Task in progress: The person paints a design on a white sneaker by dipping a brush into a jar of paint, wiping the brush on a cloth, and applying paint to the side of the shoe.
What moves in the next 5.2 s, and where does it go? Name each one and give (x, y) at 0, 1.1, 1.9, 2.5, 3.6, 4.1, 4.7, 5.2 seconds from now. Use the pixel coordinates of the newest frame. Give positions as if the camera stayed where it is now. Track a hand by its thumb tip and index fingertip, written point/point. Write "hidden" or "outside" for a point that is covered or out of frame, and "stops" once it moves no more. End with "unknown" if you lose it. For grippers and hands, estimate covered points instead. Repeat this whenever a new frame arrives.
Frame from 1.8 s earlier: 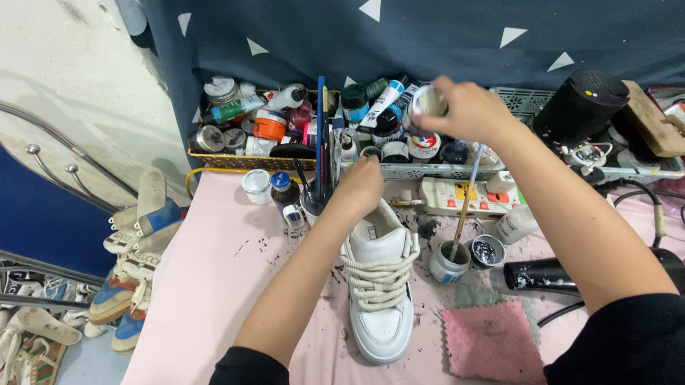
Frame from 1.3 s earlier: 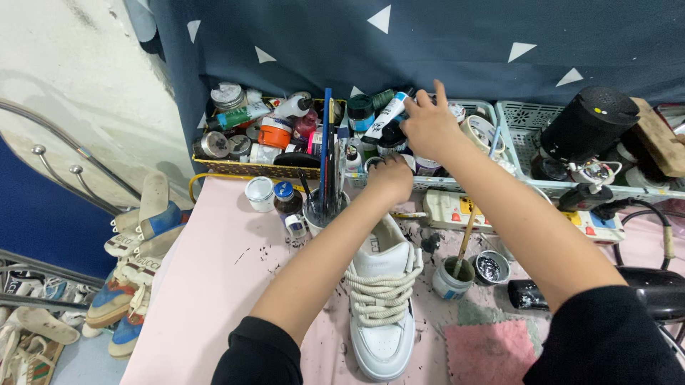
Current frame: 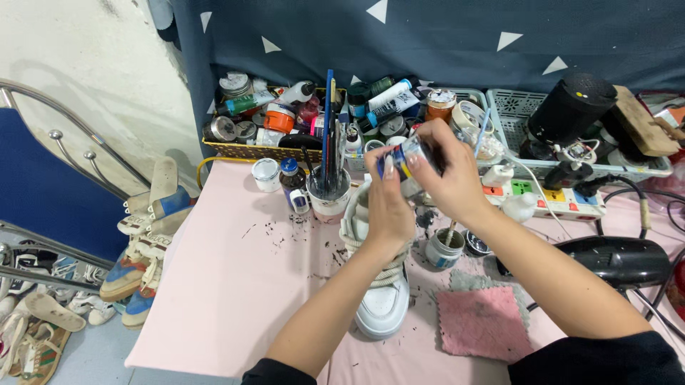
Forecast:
blue paint jar: (405, 168) (440, 197) (423, 229) (456, 280) (452, 269) (446, 265) (431, 250) (417, 246)
white jar lid with blue paint inside: (426, 158) (467, 194) (446, 231) (497, 294) (536, 296) (546, 306) (510, 301) (484, 308)
left hand: (386, 165)/(393, 151) (430, 200)/(432, 179) (402, 208)/(420, 213) (448, 246)/(463, 279) (439, 235)/(455, 276) (426, 230)/(457, 247) (405, 223)/(444, 238) (396, 216)/(435, 252)
right hand: (413, 158)/(419, 143) (457, 190)/(456, 174) (452, 262)/(451, 207) (513, 306)/(485, 304) (530, 313)/(524, 292) (527, 338)/(560, 285) (499, 328)/(519, 281) (485, 225)/(491, 210)

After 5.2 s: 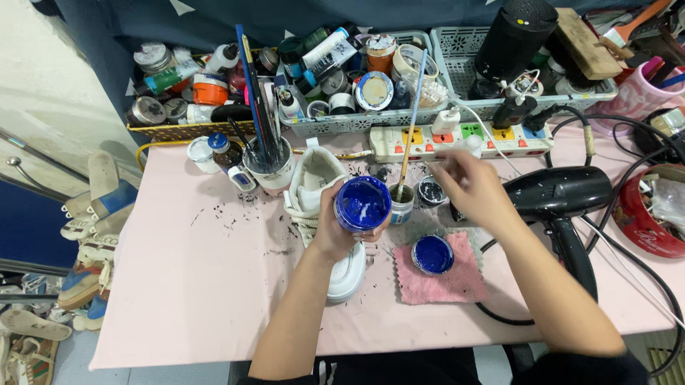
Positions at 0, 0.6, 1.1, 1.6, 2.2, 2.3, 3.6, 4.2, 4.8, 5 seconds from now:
blue paint jar: (362, 205) (373, 219) (377, 217) (383, 220) (389, 214) (388, 212) (352, 219) (342, 219) (351, 223) (362, 226)
long paintbrush with light blue handle: (413, 123) (493, 135) (567, 204) (554, 280) (553, 271) (552, 271) (464, 187) (469, 182) (511, 188) (525, 196)
left hand: (337, 178)/(382, 208) (344, 189)/(385, 201) (345, 192)/(383, 195) (353, 193)/(387, 200) (358, 196)/(384, 193) (358, 196)/(384, 192) (371, 244)/(329, 195) (359, 242)/(319, 193) (370, 244)/(334, 201) (377, 251)/(348, 203)
right hand: (432, 173)/(439, 157) (458, 157)/(461, 156) (549, 197)/(553, 202) (500, 262)/(511, 264) (510, 256)/(518, 258) (510, 255)/(518, 257) (433, 199)/(437, 190) (428, 195)/(435, 184) (500, 187)/(507, 189) (526, 190)/(531, 193)

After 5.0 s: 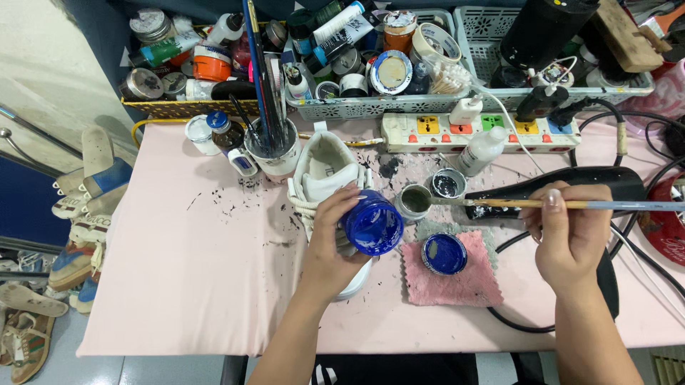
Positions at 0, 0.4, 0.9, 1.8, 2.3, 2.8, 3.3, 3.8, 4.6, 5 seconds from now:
blue paint jar: (370, 225) (381, 217) (393, 186) (408, 180) (409, 179) (408, 179) (407, 180) (394, 171) (366, 183) (368, 186)
long paintbrush with light blue handle: (557, 204) (575, 213) (594, 214) (602, 221) (609, 221) (610, 221) (611, 220) (554, 177) (481, 120) (498, 124)
left hand: (385, 251)/(357, 199) (380, 243)/(369, 194) (378, 208)/(394, 161) (388, 184)/(417, 159) (388, 182)/(416, 158) (391, 186)/(420, 160) (385, 184)/(416, 157) (395, 198)/(385, 145) (383, 206)/(348, 158) (384, 209)/(349, 160)
right hand: (554, 196)/(559, 199) (583, 201)/(585, 212) (604, 207)/(598, 213) (600, 212)/(594, 220) (606, 213)/(599, 219) (607, 212)/(599, 218) (605, 210)/(598, 216) (496, 182)/(500, 179) (446, 146)/(450, 141) (459, 156)/(462, 149)

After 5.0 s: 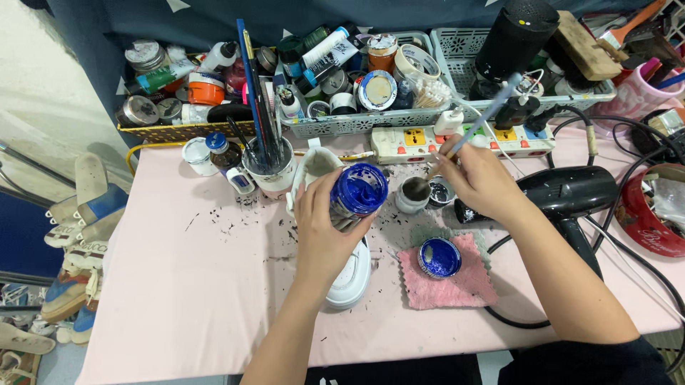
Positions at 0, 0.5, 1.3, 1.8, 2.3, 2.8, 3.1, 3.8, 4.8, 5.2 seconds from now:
blue paint jar: (358, 195) (357, 196) (360, 198) (364, 196) (373, 226) (407, 262) (408, 277) (407, 266) (400, 197) (336, 85)
white jar lid with blue paint inside: (439, 258) (439, 258) (439, 258) (439, 258) (451, 243) (455, 255) (440, 277) (431, 259) (429, 190) (359, 77)
long paintbrush with light blue handle: (471, 130) (471, 143) (434, 112) (440, 106) stops
left hand: (374, 215)/(339, 171) (373, 217)/(341, 171) (376, 219)/(341, 175) (381, 220)/(345, 176) (391, 249)/(355, 204) (419, 297)/(395, 233) (418, 307)/(385, 234) (389, 250)/(391, 232) (403, 236)/(413, 210) (326, 154)/(283, 82)
right hand: (440, 162)/(442, 156) (446, 169)/(447, 162) (418, 143)/(426, 145) (452, 267)/(465, 202) (447, 269)/(475, 211) (462, 288)/(455, 219) (450, 309)/(432, 251) (444, 290)/(437, 208) (425, 153)/(415, 204) (343, 71)/(362, 76)

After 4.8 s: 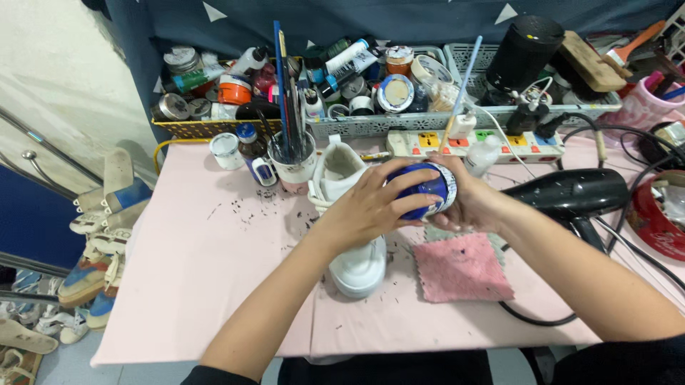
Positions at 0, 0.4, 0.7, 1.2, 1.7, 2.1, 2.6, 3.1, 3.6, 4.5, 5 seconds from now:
blue paint jar: (417, 190) (361, 89) (326, 104) (352, 114) (351, 85) (341, 92) stops
white jar lid with blue paint inside: (444, 187) (381, 84) (345, 97) (372, 106) (348, 96) (331, 89) stops
long paintbrush with light blue handle: (458, 105) (458, 105) (458, 105) (458, 105) (458, 105) (458, 105) (452, 114) (563, 181) (556, 195) (550, 211) (548, 233)
small white jar of grey-green paint: (429, 193) (429, 193) (429, 193) (429, 193) (429, 193) (429, 193) (427, 192) (437, 178) (427, 168) stops
left hand: (421, 226)/(433, 198) (352, 147)/(322, 76) (332, 122)/(323, 98) (342, 138)/(336, 96) (338, 128)/(328, 77) (373, 179)/(367, 146) (430, 219)/(396, 156) (433, 201)/(430, 155) (426, 194)/(418, 148) (422, 193)/(414, 150) (421, 192)/(416, 147)
right hand: (441, 152)/(430, 200) (369, 75)/(384, 82) (345, 104)/(341, 82) (355, 78)/(365, 115) (339, 102)/(351, 69) (444, 67)/(475, 64) (439, 129)/(454, 124) (507, 181)/(509, 176) (485, 178)/(494, 174) (484, 187)/(494, 182) (479, 193)/(490, 188)

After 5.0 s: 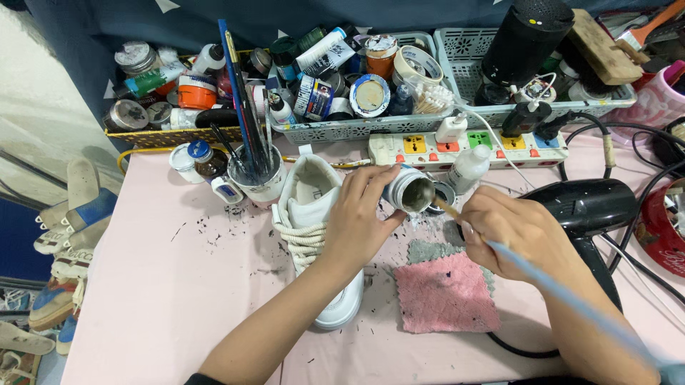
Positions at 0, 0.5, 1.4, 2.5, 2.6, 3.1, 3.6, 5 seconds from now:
long paintbrush with light blue handle: (546, 282) (551, 249) (551, 244) (546, 299) (550, 274) (564, 253) (554, 253) (553, 286)
right hand: (467, 225)/(479, 221) (476, 216)/(486, 214) (469, 214)/(481, 213) (477, 235)/(486, 234) (472, 232)/(482, 234) (476, 213)/(487, 211) (461, 227)/(465, 217) (458, 227)/(468, 216)

